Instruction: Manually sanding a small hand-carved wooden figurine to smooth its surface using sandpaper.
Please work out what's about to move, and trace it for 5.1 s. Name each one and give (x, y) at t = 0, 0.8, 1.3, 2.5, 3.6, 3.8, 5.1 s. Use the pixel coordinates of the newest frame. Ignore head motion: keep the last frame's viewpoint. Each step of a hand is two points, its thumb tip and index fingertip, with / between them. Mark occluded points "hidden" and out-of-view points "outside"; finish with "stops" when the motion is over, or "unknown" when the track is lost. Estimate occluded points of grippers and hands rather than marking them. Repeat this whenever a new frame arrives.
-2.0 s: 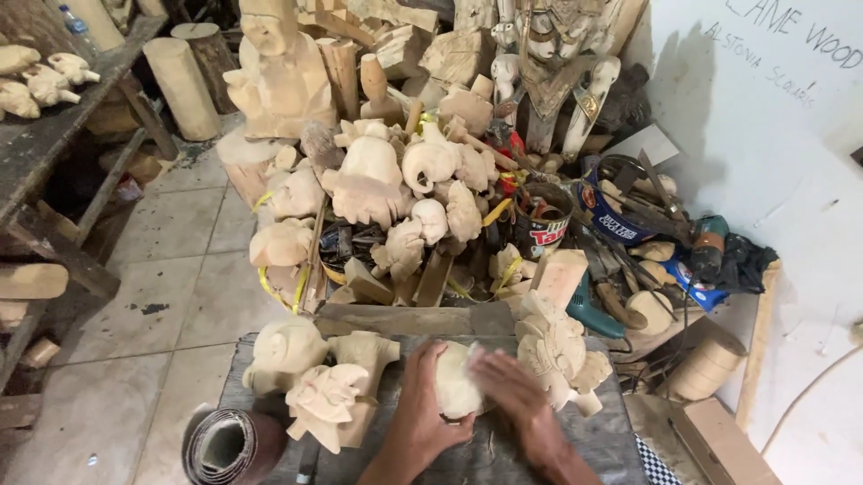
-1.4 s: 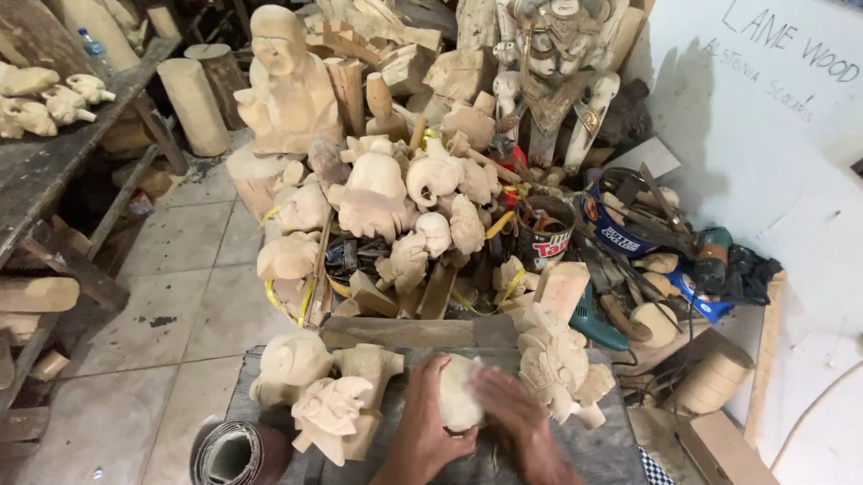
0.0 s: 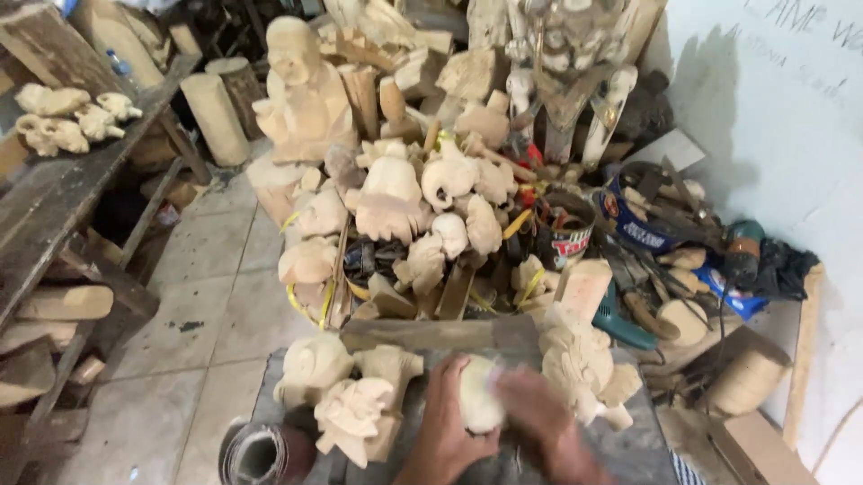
rounded pale wooden figurine: (479, 396) (476, 395) (481, 393) (482, 395) (478, 392) (480, 392) (486, 416)
left hand: (494, 439)/(466, 361) (498, 427)/(465, 359) (506, 436)/(466, 361) (507, 434)/(465, 360) (503, 434)/(465, 360) (504, 432)/(466, 359) (516, 452)/(469, 367)
right hand: (512, 443)/(485, 400) (494, 411)/(484, 393) (494, 411)/(492, 388) (500, 403)/(491, 385) (492, 415)/(479, 403) (496, 414)/(482, 402) (504, 414)/(491, 402)

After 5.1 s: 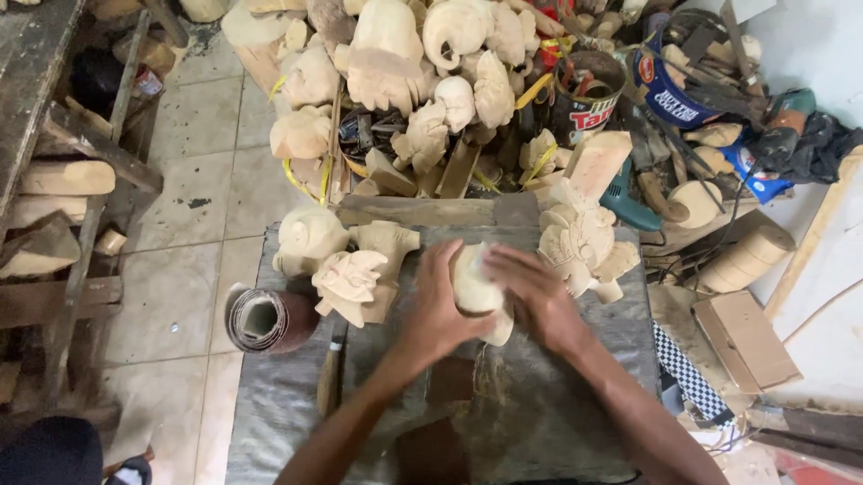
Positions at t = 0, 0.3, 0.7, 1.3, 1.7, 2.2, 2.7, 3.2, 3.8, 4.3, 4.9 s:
small folded piece of sandpaper: (483, 259) (489, 256) (485, 269) (488, 251) (485, 263) (482, 262) (483, 259) (482, 253) (485, 254) (483, 254) (472, 279)
left hand: (505, 320)/(465, 242) (503, 309)/(470, 237) (497, 316)/(482, 231) (497, 306)/(470, 232) stops

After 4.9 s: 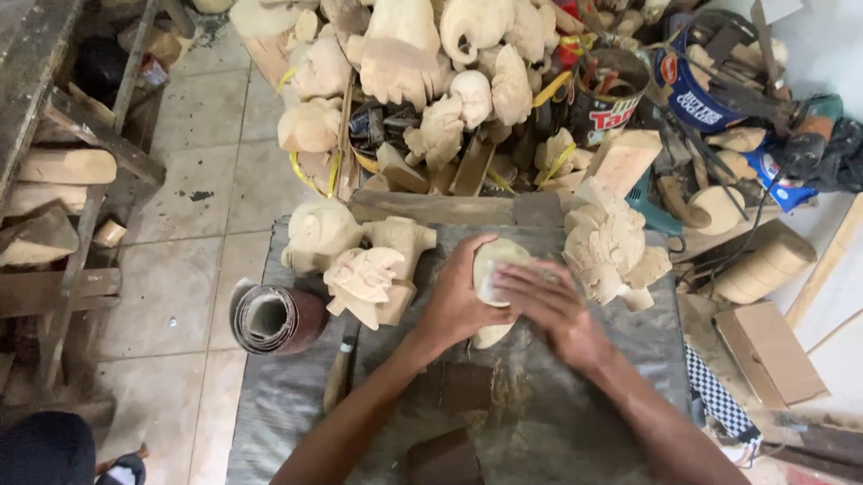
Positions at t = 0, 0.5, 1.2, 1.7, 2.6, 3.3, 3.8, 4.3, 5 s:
small folded piece of sandpaper: (498, 280) (496, 282) (499, 274) (501, 273) (513, 250) (519, 241) (519, 244) (513, 247) (510, 257)
right hand: (520, 298)/(503, 287) (515, 302)/(499, 291) (521, 291)/(504, 278) (533, 275)/(523, 255) (525, 269)/(513, 258) (513, 306)/(501, 299) (537, 275)/(528, 266) (542, 274)/(523, 265) (515, 291)/(508, 276)

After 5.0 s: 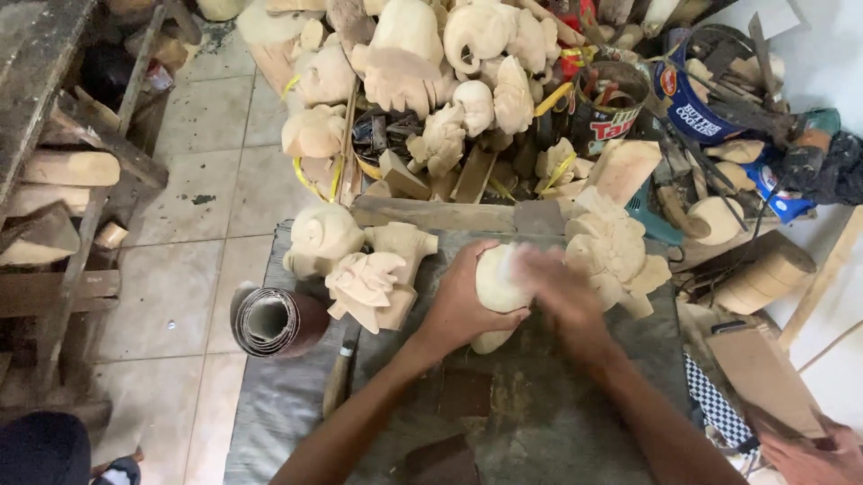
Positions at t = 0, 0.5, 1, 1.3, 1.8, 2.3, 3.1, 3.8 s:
small folded piece of sandpaper: (512, 261) (510, 258) (515, 252) (513, 256) (511, 269) (501, 278) stops

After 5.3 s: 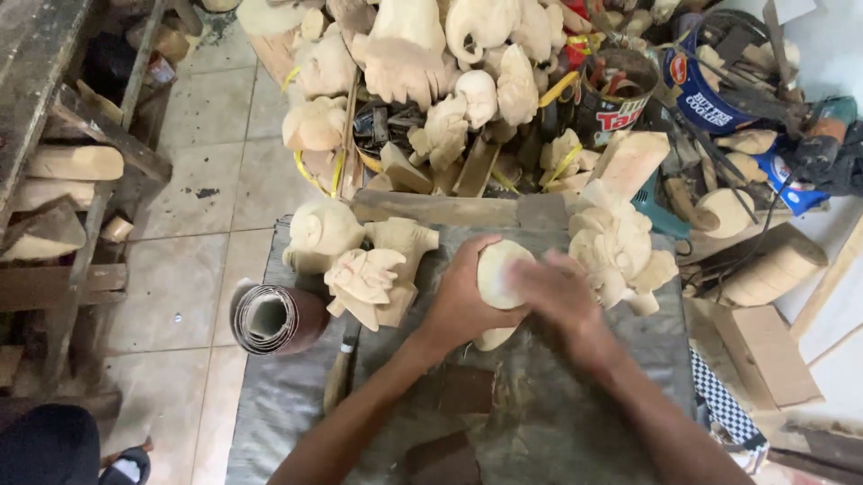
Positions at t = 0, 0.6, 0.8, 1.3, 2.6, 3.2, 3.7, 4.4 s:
small folded piece of sandpaper: (507, 278) (514, 256) (525, 248) (540, 259) (498, 275) (528, 250) (529, 251) (514, 281)
left hand: (524, 316)/(497, 232) (523, 318)/(497, 236) (529, 312)/(496, 233) (523, 334)/(505, 241) (515, 311)/(489, 240) stops
right hand: (525, 297)/(505, 287) (528, 289)/(512, 275) (538, 281)/(520, 270) (559, 265)/(551, 260) (517, 295)/(502, 287) (520, 288)/(510, 273) (525, 284)/(514, 270) (517, 296)/(502, 286)

